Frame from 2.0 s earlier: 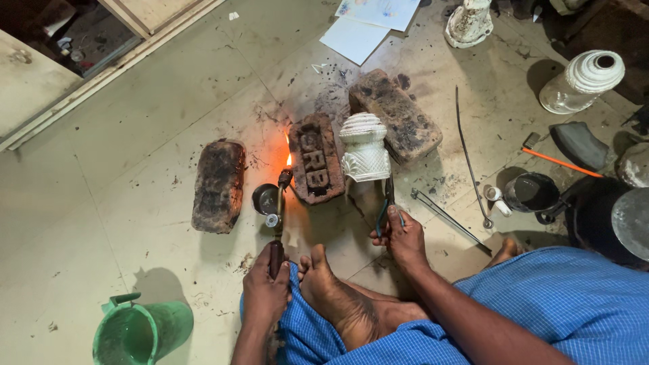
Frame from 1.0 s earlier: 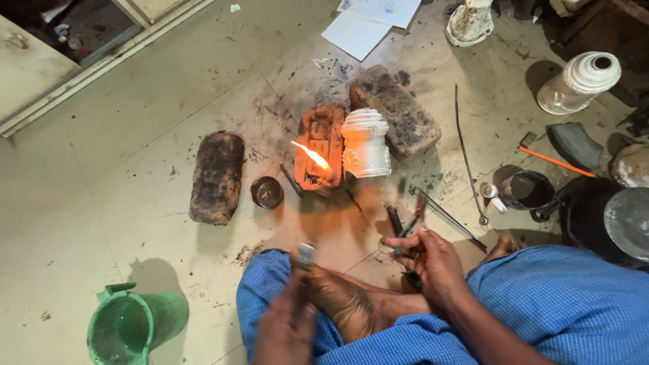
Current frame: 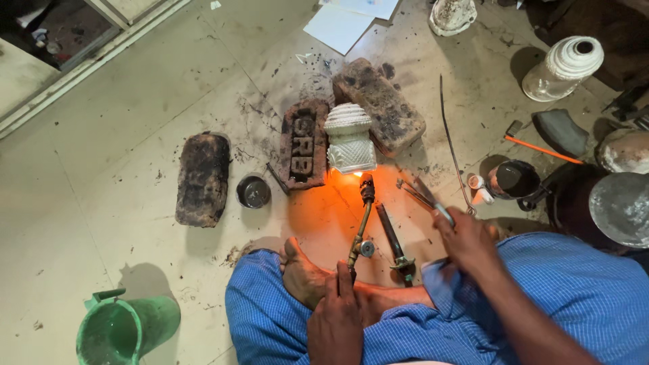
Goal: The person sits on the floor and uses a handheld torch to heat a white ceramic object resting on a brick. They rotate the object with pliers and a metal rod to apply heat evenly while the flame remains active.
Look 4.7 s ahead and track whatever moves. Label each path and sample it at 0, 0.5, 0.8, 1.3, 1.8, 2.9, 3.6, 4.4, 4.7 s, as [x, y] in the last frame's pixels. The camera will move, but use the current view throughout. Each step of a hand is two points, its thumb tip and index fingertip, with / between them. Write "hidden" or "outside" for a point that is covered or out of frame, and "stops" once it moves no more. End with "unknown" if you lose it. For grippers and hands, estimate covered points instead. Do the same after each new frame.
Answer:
teal-handled pliers: [430, 200] [424, 179] [419, 181] [407, 165] stops
long steel tweezers: [431, 208] [431, 208] [431, 206] [425, 223] [428, 220] [462, 215] [456, 197] stops
right hand: [438, 215]/[441, 227] [439, 204]/[447, 201] [440, 208]/[439, 204] [427, 230]/[428, 221] [436, 229]/[435, 218] [466, 223]/[467, 213] [457, 203]/[458, 195] [462, 203]/[464, 195] [462, 202]/[463, 194]

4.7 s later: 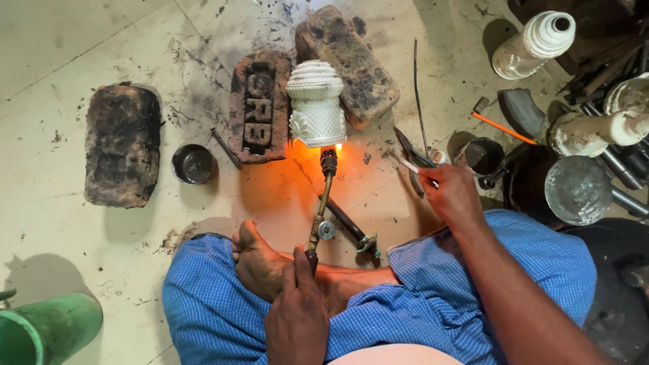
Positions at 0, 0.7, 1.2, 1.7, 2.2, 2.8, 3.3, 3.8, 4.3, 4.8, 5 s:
long steel tweezers: [421, 173] [423, 172] [424, 169] [439, 164] [433, 158] [436, 154] [433, 160] [431, 158] [437, 159] [434, 174] [442, 167]
right hand: [424, 179]/[425, 170] [428, 176]/[427, 167] [427, 174]/[426, 167] [441, 171]/[445, 162] [433, 163]/[438, 155] [437, 161]/[441, 152] [433, 163]/[438, 156] [429, 161]/[434, 152] [438, 166]/[442, 158] [437, 180]/[439, 170] [447, 177]/[451, 167]

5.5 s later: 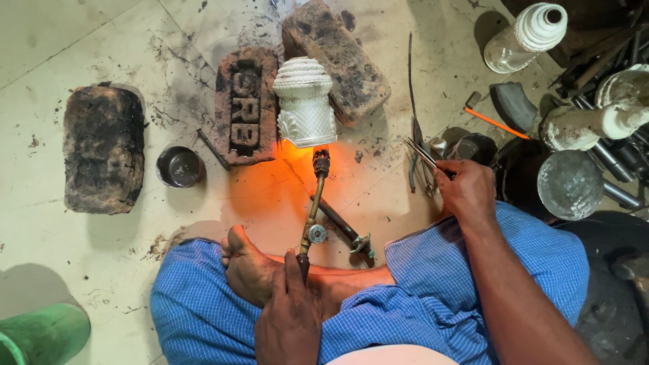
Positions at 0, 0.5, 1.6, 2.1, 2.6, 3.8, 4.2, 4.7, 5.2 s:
brass gas torch: [312, 216] [317, 218] [311, 215] [311, 216] [311, 217] [313, 231] [287, 228] stops
long steel tweezers: [434, 162] [433, 152] [409, 162] [406, 165] [405, 167] [407, 170] [373, 153] [370, 146] [367, 145]
left hand: [312, 292]/[286, 247] [310, 286]/[292, 249] [308, 289]/[284, 247] [310, 294]/[283, 246] [309, 296]/[284, 250] [307, 304]/[288, 266] [294, 297]/[273, 268] stops
right hand: [435, 169]/[441, 160] [429, 164]/[429, 167] [413, 170]/[410, 158] [410, 172]/[406, 160] [409, 174]/[406, 164] [411, 180]/[409, 165] [381, 166]/[376, 149] [374, 155]/[370, 139] [373, 156]/[367, 140]

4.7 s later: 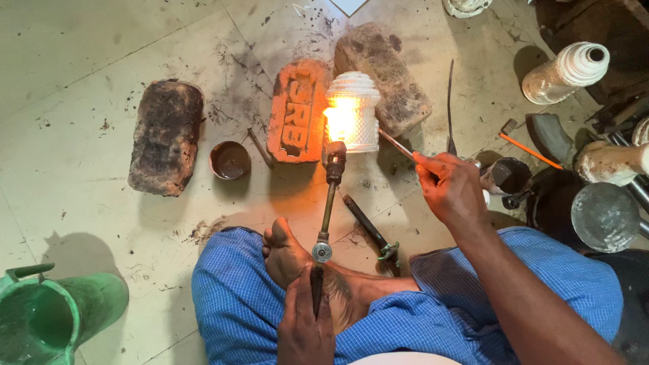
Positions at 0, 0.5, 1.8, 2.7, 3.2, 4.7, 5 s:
brass gas torch: [324, 229] [324, 230] [350, 214] [351, 214] [350, 212] [344, 215] [345, 215]
long steel tweezers: [416, 159] [412, 158] [428, 192] [456, 184] [517, 185] [409, 140] [409, 140]
left hand: [324, 295]/[308, 265] [325, 294]/[308, 264] [341, 280]/[323, 246] [343, 280]/[327, 244] [343, 278]/[326, 242] [333, 281]/[320, 241] [333, 281]/[320, 242]
right hand: [419, 168]/[416, 153] [416, 169]/[413, 153] [431, 205]/[435, 191] [453, 201]/[459, 190] [528, 193]/[520, 182] [422, 155]/[416, 139] [421, 156]/[416, 144]

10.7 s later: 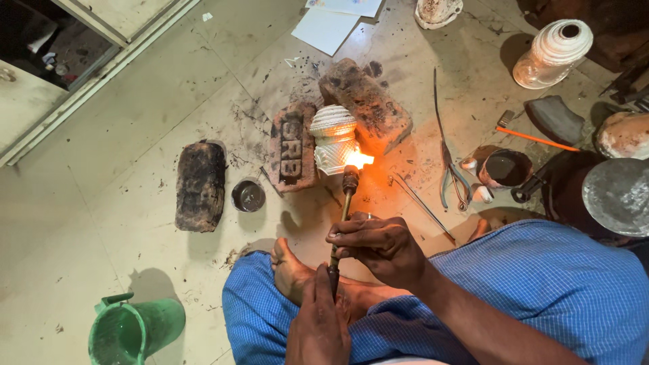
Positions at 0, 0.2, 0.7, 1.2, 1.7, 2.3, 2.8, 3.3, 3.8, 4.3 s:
teal-handled pliers: [449, 169] [449, 169] [449, 169] [449, 169] [449, 169] [449, 169] [449, 169] [450, 172] [466, 164] [478, 159]
right hand: [340, 256]/[331, 239] [340, 256]/[330, 239] [339, 262]/[327, 244] [335, 266]/[326, 240] [335, 272]/[329, 239] [334, 270]/[330, 240] [418, 190]/[417, 175] [442, 195]/[449, 186] [447, 185]/[463, 185] [463, 181]/[460, 178]

